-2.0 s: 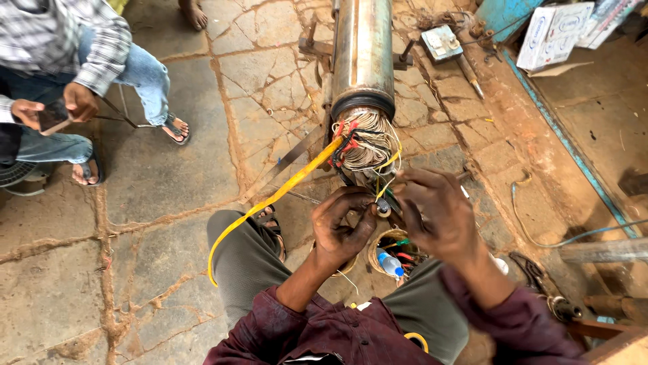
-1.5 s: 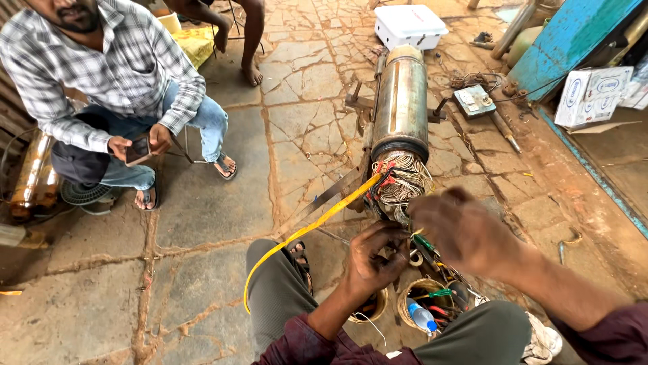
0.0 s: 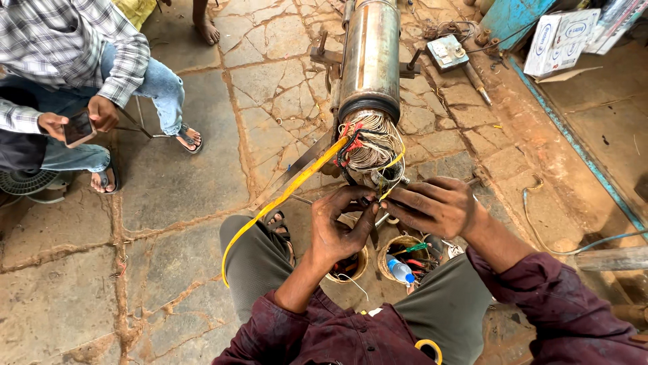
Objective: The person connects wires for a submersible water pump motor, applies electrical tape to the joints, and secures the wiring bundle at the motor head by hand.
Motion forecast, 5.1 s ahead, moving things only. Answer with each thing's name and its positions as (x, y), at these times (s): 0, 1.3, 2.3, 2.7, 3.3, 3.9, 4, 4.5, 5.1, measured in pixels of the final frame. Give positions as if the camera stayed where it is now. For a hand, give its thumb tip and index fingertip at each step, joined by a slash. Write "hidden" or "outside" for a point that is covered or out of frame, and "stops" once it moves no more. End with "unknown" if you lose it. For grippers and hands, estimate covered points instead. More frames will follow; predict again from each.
thin motor lead wires (yellow, white and black): (380, 200) (373, 194) (377, 183) (370, 184) (381, 187) (383, 188) (385, 187) stops
left hand: (373, 205)/(372, 192) (373, 205)/(367, 193) (370, 201)/(368, 185) (373, 198)/(370, 188) (378, 195)/(375, 190) (376, 195)/(377, 186) (376, 194)/(376, 185) (374, 193)/(372, 183) (379, 193)/(378, 185)
right hand: (399, 211)/(385, 204) (382, 178)/(380, 179) (387, 171)/(378, 167) (400, 194)/(372, 180) (383, 174)/(378, 169) (406, 200)/(388, 190) (406, 195)/(395, 184) (385, 180)/(372, 167) (404, 190)/(392, 174)

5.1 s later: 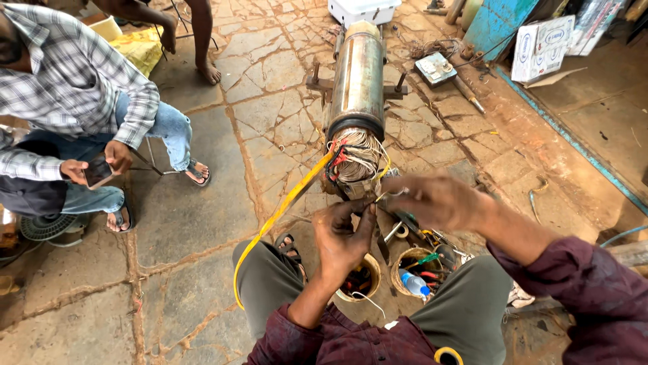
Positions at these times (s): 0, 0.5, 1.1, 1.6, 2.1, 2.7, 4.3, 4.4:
thin motor lead wires (yellow, white and black): (379, 199) (374, 196) (373, 193) (429, 191) (373, 187) (372, 193) (402, 208) (409, 211)
left hand: (372, 208)/(370, 200) (369, 205)/(366, 196) (367, 202)/(366, 193) (404, 205)/(401, 196) (362, 198)/(358, 189) (372, 198)/(374, 192) (402, 214)/(396, 199) (413, 220)/(405, 202)
right hand: (397, 203)/(383, 189) (377, 192)/(354, 174) (381, 183)/(381, 175) (429, 191)/(405, 172) (375, 175)/(372, 167) (398, 198)/(380, 189) unknown

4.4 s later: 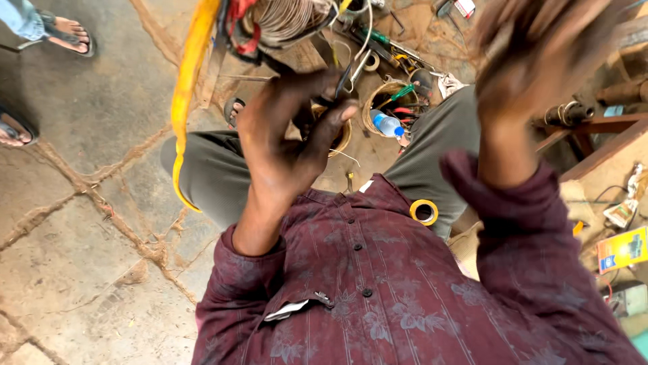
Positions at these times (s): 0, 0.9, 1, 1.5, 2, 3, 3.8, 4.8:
yellow electrical tape roll: (423, 212) (413, 157) (398, 151) (378, 154) (383, 108) (326, 84) (331, 112) (362, 104)
thin motor lead wires (yellow, white and black): (353, 73) (428, 8) (428, 8) (428, 8) (428, 8) (428, 8) (428, 8) hidden
left hand: (353, 102)/(333, 75) (377, 146)/(372, 134) (375, 152)/(380, 135) (360, 161)/(367, 146) (350, 150)/(356, 134) (324, 127)/(318, 103) (316, 106)/(316, 81) (361, 119)/(355, 108)

